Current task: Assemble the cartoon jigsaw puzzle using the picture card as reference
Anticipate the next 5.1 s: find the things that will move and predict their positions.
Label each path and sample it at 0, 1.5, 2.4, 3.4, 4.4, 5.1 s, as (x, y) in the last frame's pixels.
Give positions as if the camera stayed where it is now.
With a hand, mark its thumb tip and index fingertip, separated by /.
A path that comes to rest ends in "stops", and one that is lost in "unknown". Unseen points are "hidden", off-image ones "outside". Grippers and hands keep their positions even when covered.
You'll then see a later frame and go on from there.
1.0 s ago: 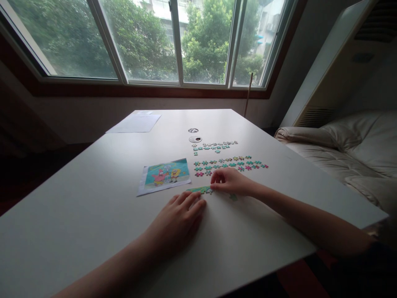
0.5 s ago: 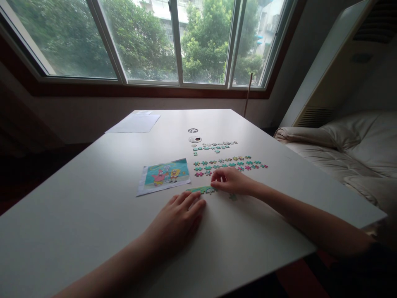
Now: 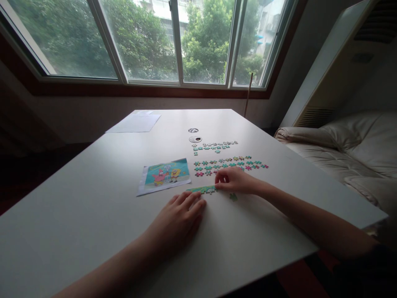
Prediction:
green jigsaw edge piece: (196, 153) (196, 153) (196, 153) (196, 155) (204, 168) (220, 184)
left hand: (198, 214)/(206, 205) (208, 215)/(213, 204) stops
right hand: (217, 186)/(218, 186) (218, 190)/(216, 189) (220, 163)/(220, 163) (196, 159)/(194, 154) (208, 166)/(204, 169) (224, 182)/(224, 182)

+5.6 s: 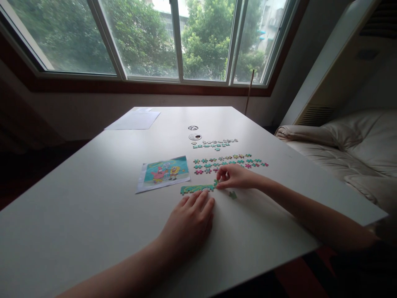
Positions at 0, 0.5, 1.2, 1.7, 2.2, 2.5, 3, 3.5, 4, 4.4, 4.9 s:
green jigsaw edge piece: (217, 149) (217, 149) (217, 149) (217, 149) (217, 149) (217, 149) (218, 149) (219, 150) (221, 172) (223, 178) (223, 180)
right hand: (218, 188)/(219, 182) (219, 189)/(218, 183) (216, 190)/(215, 183) (215, 188)/(214, 184) (216, 174)/(215, 173) (220, 152)/(219, 150) (218, 153)/(216, 149) (218, 153)/(216, 150) (223, 175)/(221, 174) (223, 178)/(219, 178) (224, 177)/(218, 180)

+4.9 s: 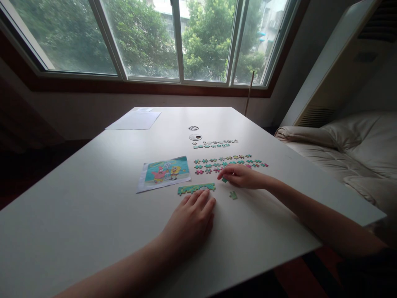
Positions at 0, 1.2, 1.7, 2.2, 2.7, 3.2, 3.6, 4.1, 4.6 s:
green jigsaw edge piece: (223, 180) (217, 184) (215, 185) (214, 186) (216, 185) (217, 185) (217, 185) stops
left hand: (209, 212)/(215, 203) (210, 212)/(215, 204) (210, 212)/(215, 203) (209, 213)/(215, 203) (209, 212)/(216, 203) (195, 199)/(200, 195) (180, 192)/(182, 193) (183, 195)/(182, 193) (181, 196)/(180, 194)
right hand: (224, 177)/(218, 181) (217, 182)/(215, 181) (217, 183)/(218, 183) (216, 183)/(217, 184) (221, 187)/(219, 183) stops

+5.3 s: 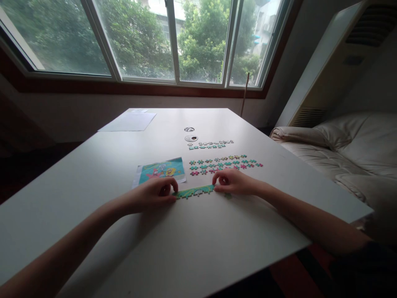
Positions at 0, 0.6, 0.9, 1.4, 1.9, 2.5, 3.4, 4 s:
green jigsaw edge piece: (220, 147) (220, 147) (220, 147) (219, 146) (220, 148) (220, 155) (223, 180) (219, 185)
right hand: (216, 191)/(215, 187) (216, 189)/(214, 186) (219, 159)/(218, 159) (220, 148)/(219, 148) (221, 154)/(220, 150) (220, 158)/(219, 155) (228, 184)/(222, 181) (220, 193)/(221, 184)

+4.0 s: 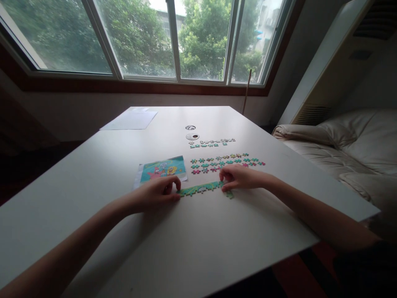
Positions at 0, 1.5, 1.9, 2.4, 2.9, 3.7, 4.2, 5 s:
green jigsaw edge piece: (192, 147) (192, 147) (192, 147) (192, 147) (192, 147) (193, 146) (193, 149) (200, 151)
right hand: (222, 192)/(223, 183) (223, 186)/(222, 182) (223, 185)/(222, 181) (223, 184)/(221, 181) (206, 157)/(204, 155) (197, 148)/(192, 144) (192, 149)/(196, 147) (201, 156)/(199, 152)

